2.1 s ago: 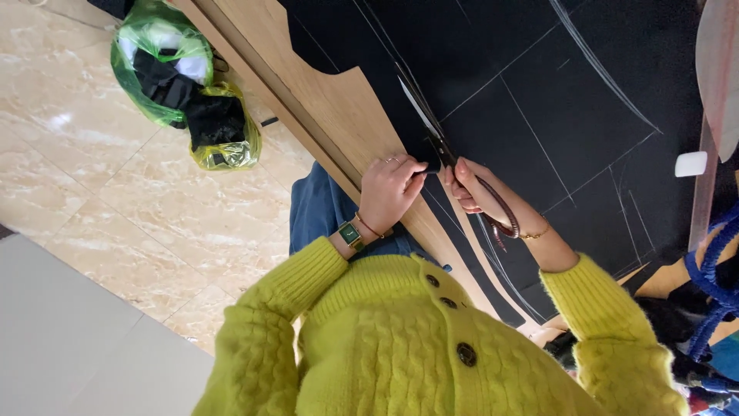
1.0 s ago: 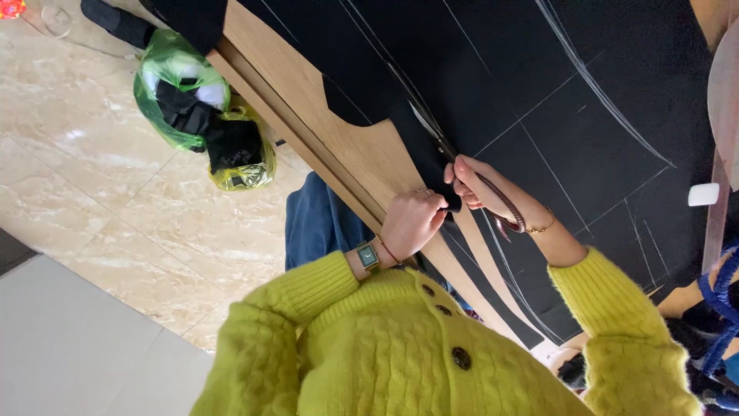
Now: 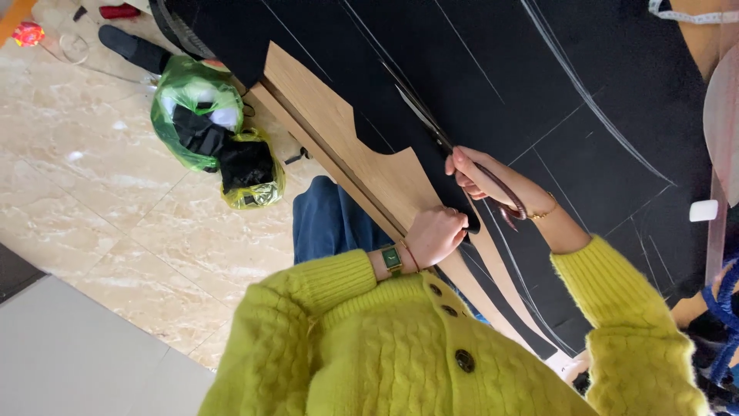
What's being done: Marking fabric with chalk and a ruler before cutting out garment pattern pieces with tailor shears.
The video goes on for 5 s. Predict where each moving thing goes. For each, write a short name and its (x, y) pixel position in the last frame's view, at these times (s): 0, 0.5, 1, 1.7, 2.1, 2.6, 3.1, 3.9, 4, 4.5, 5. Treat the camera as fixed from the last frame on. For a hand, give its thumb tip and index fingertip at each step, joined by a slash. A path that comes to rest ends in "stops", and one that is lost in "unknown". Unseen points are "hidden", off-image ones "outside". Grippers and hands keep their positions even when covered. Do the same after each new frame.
large tailor shears: (450, 148) (439, 136) (420, 110) (397, 81) (380, 56) (363, 40) (362, 39) (610, 336) (609, 353) (622, 397) (736, 403)
chalk-marked black fabric: (531, 133) (525, 133) (518, 126) (513, 113) (518, 102) (523, 98) (522, 94) (461, 134) stops
left hand: (461, 233)/(459, 229) (463, 234)/(460, 229) (466, 233)/(463, 228) (467, 233)/(466, 226) (468, 232)/(466, 226) (468, 229)/(467, 225) (468, 226)/(466, 224) (545, 310)/(572, 294) (549, 318)/(581, 300) (586, 339)/(622, 326) (624, 331)/(663, 309)
right hand: (454, 151)/(453, 175) (439, 135)/(441, 161) (421, 112)/(425, 140) (395, 80)/(403, 114) (375, 53)/(386, 93) (359, 40)/(376, 79) (358, 42)/(378, 79) (610, 351)/(581, 337) (608, 369)/(582, 351) (620, 403)/(619, 380) outside/(713, 378)

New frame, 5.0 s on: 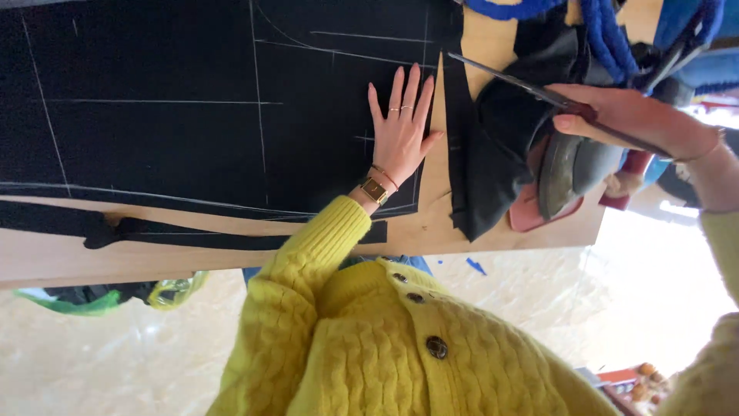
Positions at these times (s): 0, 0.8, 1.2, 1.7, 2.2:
large tailor shears: (572, 106) (607, 111) (674, 149) (673, 140) (689, 132)
crumpled glossy black cloth: (497, 150) (497, 150) (525, 106) stops
left hand: (442, 134)/(431, 78) (476, 160)/(485, 117) (506, 202)/(522, 193) (537, 181)/(527, 187) (525, 171)/(525, 170)
right hand: (572, 162)/(535, 101) (610, 139)/(626, 124) (644, 164)/(675, 160) (642, 161)/(672, 148) (655, 159)/(686, 143)

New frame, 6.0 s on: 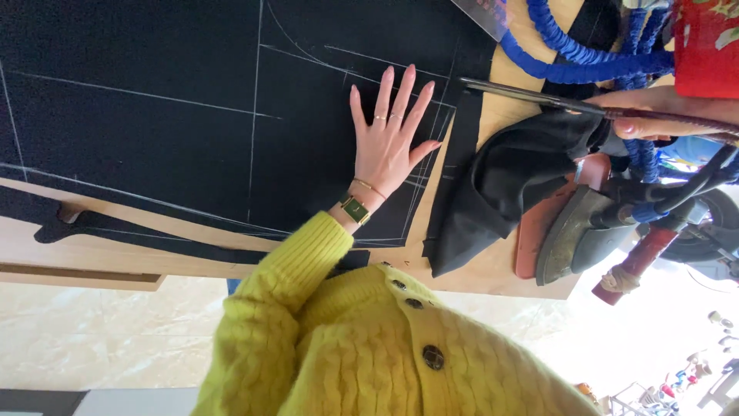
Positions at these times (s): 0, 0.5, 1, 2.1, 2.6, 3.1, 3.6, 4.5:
large tailor shears: hidden hidden hidden (555, 107) (548, 104) (526, 102) (519, 99) (492, 89)
left hand: (442, 144)/(431, 83) (442, 127)/(426, 70) (442, 130)/(428, 71) (438, 127)/(416, 66) (433, 123)/(401, 63) (405, 113)/(368, 56) (401, 112)/(366, 57) (371, 108)/(324, 58)

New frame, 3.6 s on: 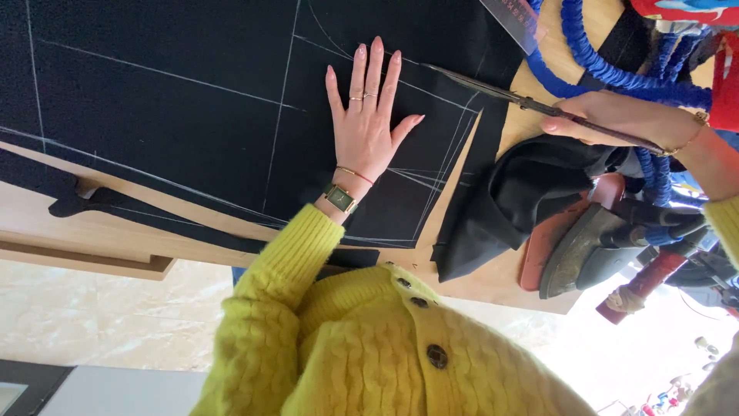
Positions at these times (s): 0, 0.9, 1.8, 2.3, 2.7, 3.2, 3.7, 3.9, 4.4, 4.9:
large tailor shears: (543, 109) (518, 96) (493, 84) (473, 85) (458, 94) (447, 104) (435, 117) (422, 122) (387, 131) (379, 132)
left hand: (426, 111)/(397, 53) (397, 104)/(355, 50) (388, 104)/(344, 48) (386, 104)/(341, 48) (376, 106)/(341, 52) (331, 95)/(297, 28) (333, 108)/(312, 37) (332, 111)/(311, 38) (327, 128)/(317, 53) (319, 148)/(332, 83)
right hand: (540, 125)/(582, 135) (512, 109)/(552, 117) (492, 94)/(531, 101) (466, 100)/(509, 105) (454, 110)/(495, 120) (440, 116)/(480, 134) (433, 127)/(460, 148) (419, 131)/(444, 157) (380, 141)/(409, 173) (385, 142)/(394, 173)

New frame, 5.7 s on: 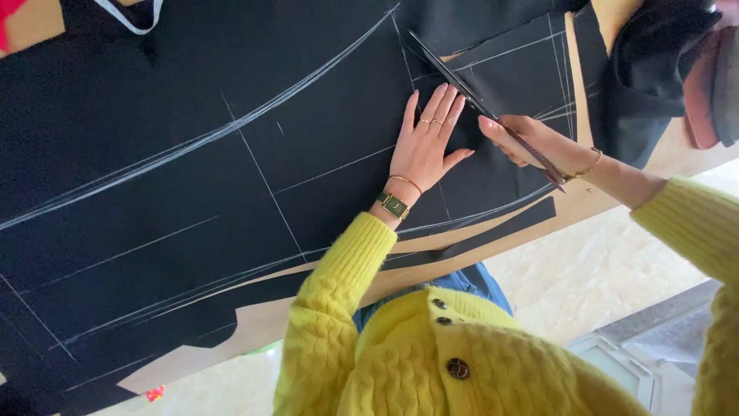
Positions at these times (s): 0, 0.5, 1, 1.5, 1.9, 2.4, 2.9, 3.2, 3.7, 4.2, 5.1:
large tailor shears: (482, 109) (472, 111) (455, 99) (450, 92) (451, 89) (452, 85) (497, 53) outside outside outside outside
chalk-marked black fabric: (271, 191) (271, 191) (271, 191) (271, 191) (271, 191) (271, 191) (276, 193) (280, 193) (292, 190) stops
left hand: (474, 149)/(465, 95) (472, 150)/(461, 99) (470, 149)/(465, 97) (468, 149)/(464, 97) (469, 150)/(460, 99) (473, 150)/(459, 100) (464, 94)/(427, 50) (461, 71)/(414, 31) (462, 68)/(415, 34) (464, 67)/(419, 41) (464, 65)/(421, 41)
right hand: (487, 124)/(496, 142) (475, 131)/(483, 151) (452, 117)/(464, 146) (450, 105)/(459, 141) (448, 105)/(463, 138) (454, 97)/(468, 133) (515, 51)/(480, 65) outside/(515, 8) outside outside outside

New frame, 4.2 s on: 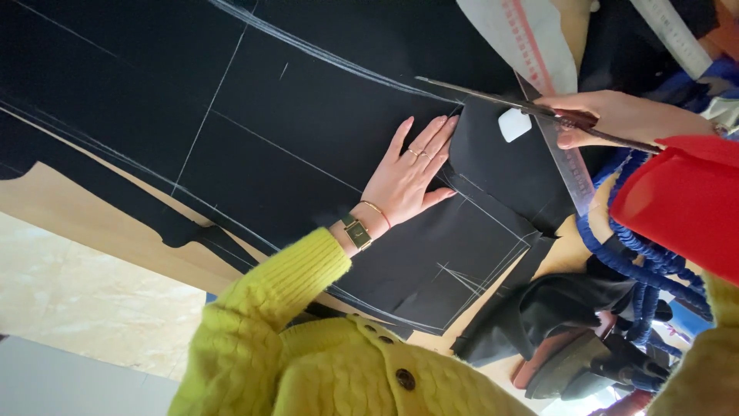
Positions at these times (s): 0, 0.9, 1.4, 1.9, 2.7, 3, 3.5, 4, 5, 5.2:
large tailor shears: (545, 111) (529, 106) (510, 101) (501, 103) (501, 104) (552, 122) (570, 150) (559, 170) (548, 128) (548, 120)
chalk-marked black fabric: (237, 125) (237, 125) (237, 125) (237, 125) (237, 125) (237, 125) (237, 125) (247, 133) stops
left hand: (458, 193)/(452, 140) (459, 192)/(453, 142) (459, 191)/(455, 139) (459, 192)/(457, 139) (458, 192)/(457, 139) (449, 176)/(443, 121) (454, 170)/(455, 133) (458, 107)/(447, 105) (456, 118)/(450, 122) (458, 119)/(450, 124)
right hand: (561, 147)/(535, 105) (532, 135)/(516, 111) (511, 131)/(506, 120) (497, 122)/(505, 130) (500, 135)/(487, 115) (580, 154)/(555, 125) (665, 154)/(628, 132) (566, 188)/(546, 176) (557, 108)/(554, 146) (570, 131)/(569, 155)

